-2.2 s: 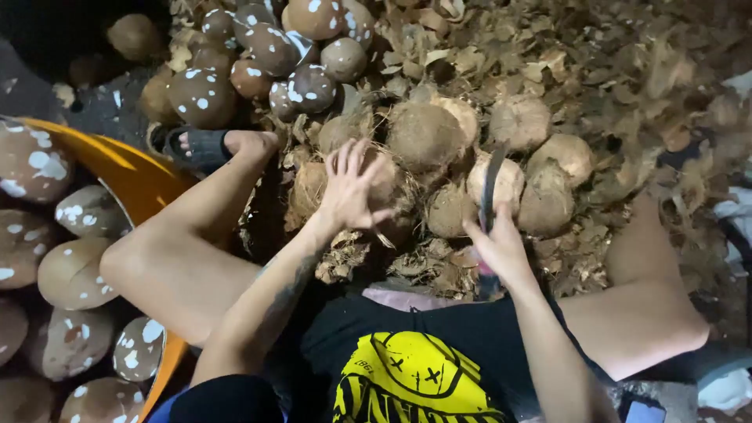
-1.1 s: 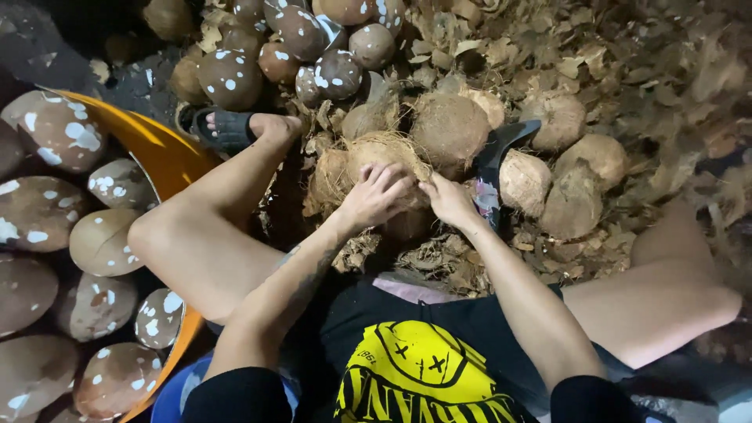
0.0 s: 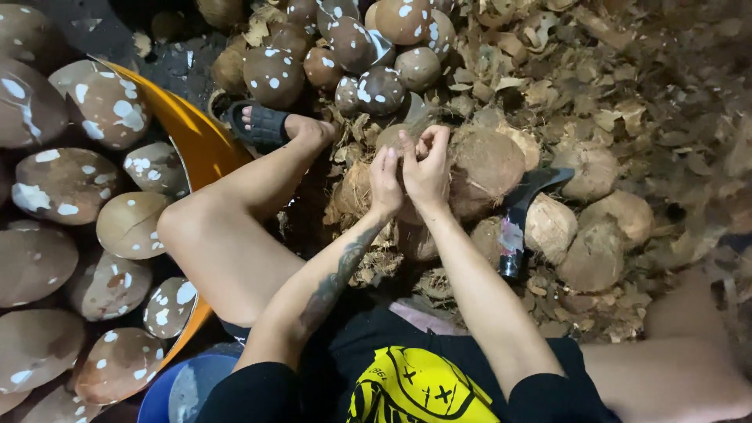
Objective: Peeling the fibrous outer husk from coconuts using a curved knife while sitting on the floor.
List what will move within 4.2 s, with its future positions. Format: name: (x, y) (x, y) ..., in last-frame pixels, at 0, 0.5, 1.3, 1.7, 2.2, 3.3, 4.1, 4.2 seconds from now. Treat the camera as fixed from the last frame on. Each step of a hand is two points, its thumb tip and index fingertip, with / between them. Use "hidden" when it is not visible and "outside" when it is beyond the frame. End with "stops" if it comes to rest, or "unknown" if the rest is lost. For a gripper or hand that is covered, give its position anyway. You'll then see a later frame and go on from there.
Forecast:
bunch of long husk fibers: hidden (415, 170) (445, 237) (520, 353) (491, 175) (483, 203) outside outside
left hand: (391, 149)/(402, 160) (382, 139)/(398, 152) (396, 134)/(388, 140) (384, 136)/(390, 138) (386, 146)/(410, 141) (394, 142)/(395, 141) (378, 141)/(381, 145) (379, 141)/(382, 144)
right hand: (402, 133)/(422, 138) (485, 148)/(458, 165) (459, 245)/(451, 266) (509, 304)/(513, 324) (399, 177)/(410, 144) (472, 161)/(447, 189) outside outside

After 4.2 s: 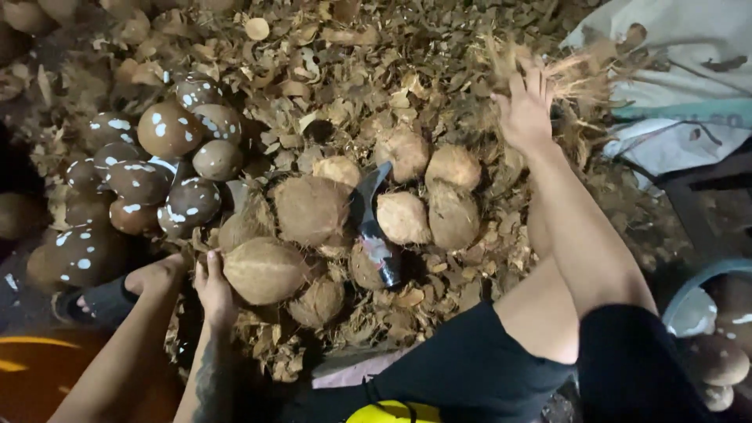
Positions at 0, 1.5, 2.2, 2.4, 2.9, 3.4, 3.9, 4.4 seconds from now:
brown fibrous coconut: (264, 270) (278, 310) (288, 295) (289, 297) (270, 294) (272, 297) (277, 288) (278, 291)
bunch of long husk fibers: (548, 75) (522, 113) stops
tuft of husk fibers: hidden hidden hidden hidden (246, 287) (304, 238) (270, 248) (320, 242)
left hand: (210, 253)/(221, 250) (289, 327)/(283, 269) (292, 318)/(290, 248) (304, 306)/(296, 262) (278, 313)/(269, 255) (264, 333)/(260, 259) (275, 323)/(267, 255) (270, 330)/(269, 255)
right hand: (496, 92)/(505, 75) (241, 311)/(252, 307) (296, 224)/(304, 260) (265, 311)/(271, 293) (253, 339)/(231, 272) (269, 246)/(284, 232) (273, 254)/(261, 254) (325, 252)/(321, 239)

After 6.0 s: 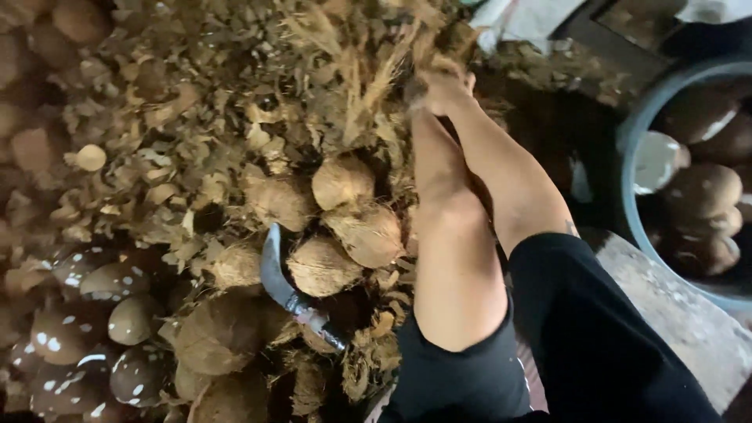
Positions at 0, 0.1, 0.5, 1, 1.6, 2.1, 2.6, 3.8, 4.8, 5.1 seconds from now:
curved knife: (288, 296) (288, 296) (288, 296) (293, 294) (300, 350) outside outside outside (313, 408) outside
brown fibrous coconut: hidden (235, 401) (275, 405) outside outside (241, 410) (242, 410) (239, 422) outside outside
right hand: (425, 103)/(416, 74) (428, 106)/(418, 87) (386, 95)/(381, 87) (304, 348)/(310, 308) (314, 401)/(295, 389) outside outside outside outside outside

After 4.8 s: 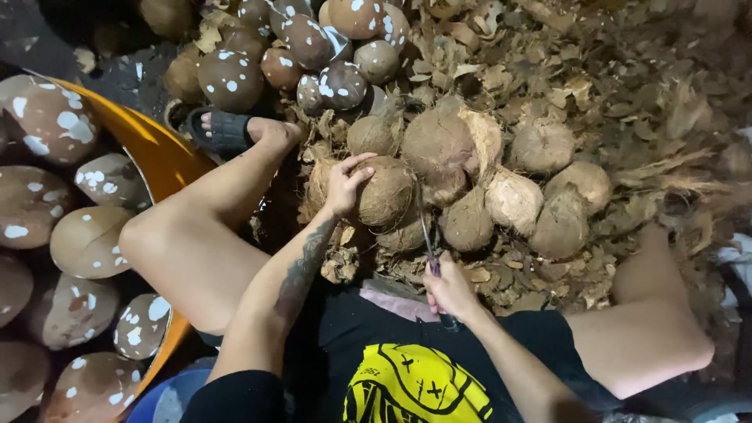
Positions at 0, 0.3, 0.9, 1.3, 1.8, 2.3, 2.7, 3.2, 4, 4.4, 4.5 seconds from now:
curved knife: (428, 244) (513, 255) (463, 240) (430, 230) (427, 225) (481, 293) (413, 227) (426, 229) (455, 228) (459, 220) (478, 228)
left hand: (373, 168)/(376, 151) (374, 169)/(378, 158) (385, 223)/(387, 146) (384, 220)/(377, 151) (386, 220)/(376, 150) (386, 220)/(375, 151) (386, 219)/(376, 152) (382, 219)/(373, 162) (393, 224)/(397, 154) (380, 227)/(376, 156) (377, 224)/(380, 157)
right hand: (426, 281)/(428, 289) (446, 290)/(449, 290) (442, 289)/(440, 286) (423, 266)/(425, 272) (419, 267)/(424, 246) (420, 280)/(429, 289) (405, 266)/(407, 262) (427, 260)/(430, 272) (434, 272)/(435, 270) (431, 267)/(436, 267) (434, 274)/(444, 275)

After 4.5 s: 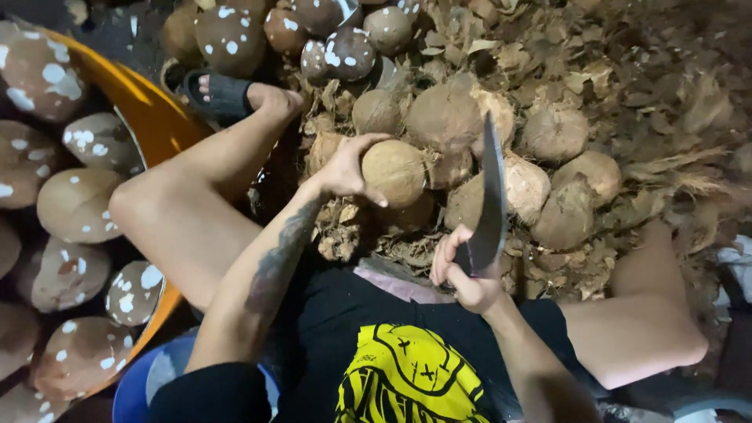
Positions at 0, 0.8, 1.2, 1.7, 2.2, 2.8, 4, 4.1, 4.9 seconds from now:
curved knife: (489, 217) (531, 290) (461, 230) (433, 222) (448, 227) (456, 230) (564, 306) (435, 213) (457, 229)
left hand: (383, 206)/(389, 136) (385, 209)/(394, 136) (384, 207)/(392, 134) (384, 209)/(396, 137) (384, 222)/(404, 151) (395, 195)/(389, 133) (382, 212)/(393, 139) stops
right hand: (439, 262)/(449, 263) (439, 280)/(446, 289) (432, 273)/(434, 274) (419, 257)/(426, 277) (442, 261)/(444, 268) (444, 261)/(446, 266) (448, 272)/(459, 282) (428, 243)/(426, 248) (431, 267)/(437, 290)

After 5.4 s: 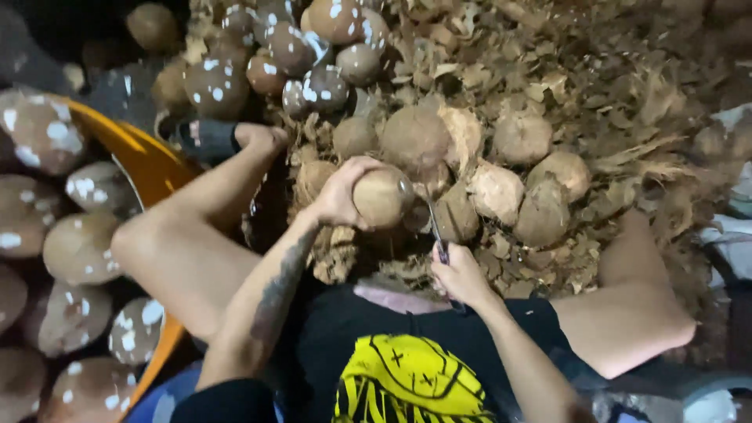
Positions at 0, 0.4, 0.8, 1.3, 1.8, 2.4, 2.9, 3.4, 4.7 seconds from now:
curved knife: (437, 235) (444, 224) (414, 224) (495, 268) (417, 222) (411, 231) (436, 233) (449, 231) (422, 235)
brown fibrous coconut: (381, 197) (373, 186) (375, 187) (378, 189) (376, 192) (375, 191) (376, 192) (366, 189) (378, 187)
left hand: (372, 232)/(384, 165) (373, 215)/(363, 156) (373, 220)/(370, 157) (371, 221)/(370, 155) (370, 223)/(371, 154) (368, 223)/(371, 155) (370, 224)/(373, 154) (370, 214)/(358, 163) (371, 224)/(368, 157)
right hand: (434, 267)/(438, 271) (431, 262)/(435, 271) (416, 254)/(417, 257) (442, 286)/(447, 295) (422, 261)/(425, 267) (423, 264)/(427, 270) (428, 259)/(425, 268) (434, 270)/(435, 272) (423, 271)/(426, 284)

